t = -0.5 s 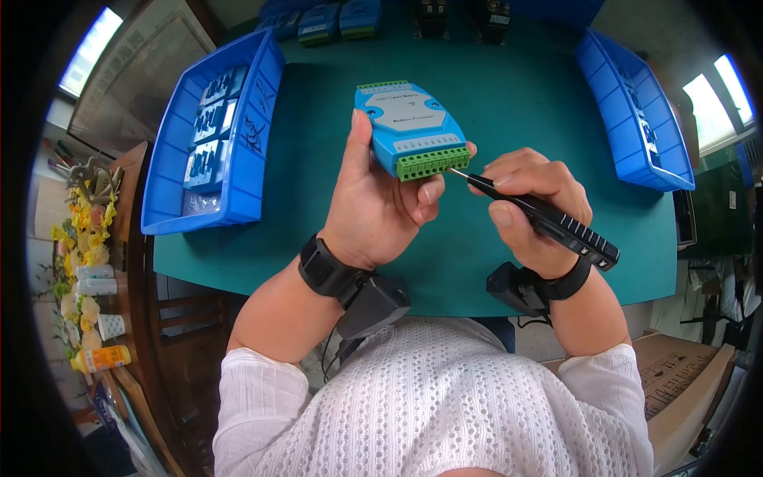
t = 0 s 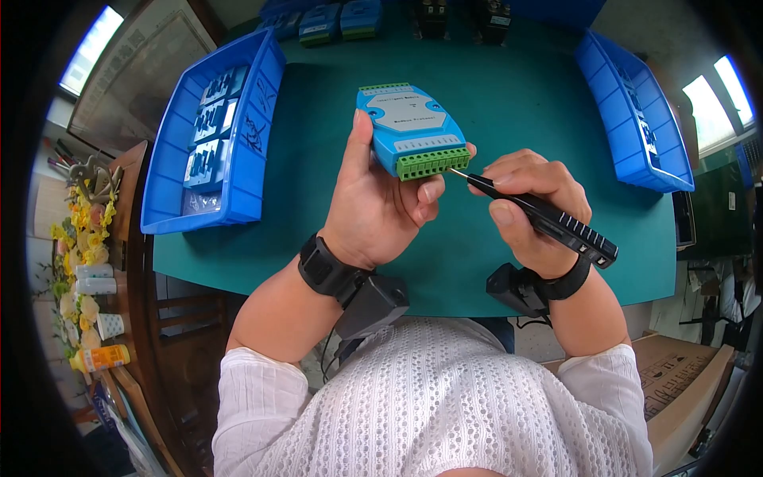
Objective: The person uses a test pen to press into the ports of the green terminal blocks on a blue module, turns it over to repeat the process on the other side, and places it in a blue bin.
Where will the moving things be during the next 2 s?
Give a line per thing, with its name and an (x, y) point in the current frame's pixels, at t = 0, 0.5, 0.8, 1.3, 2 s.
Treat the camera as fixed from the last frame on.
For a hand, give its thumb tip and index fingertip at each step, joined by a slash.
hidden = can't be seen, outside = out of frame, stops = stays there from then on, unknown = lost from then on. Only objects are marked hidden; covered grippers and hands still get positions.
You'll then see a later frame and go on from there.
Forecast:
right hand: (488, 201)/(502, 182) (477, 210)/(499, 185) (483, 206)/(500, 182) (477, 209)/(496, 183) (473, 210)/(484, 198)

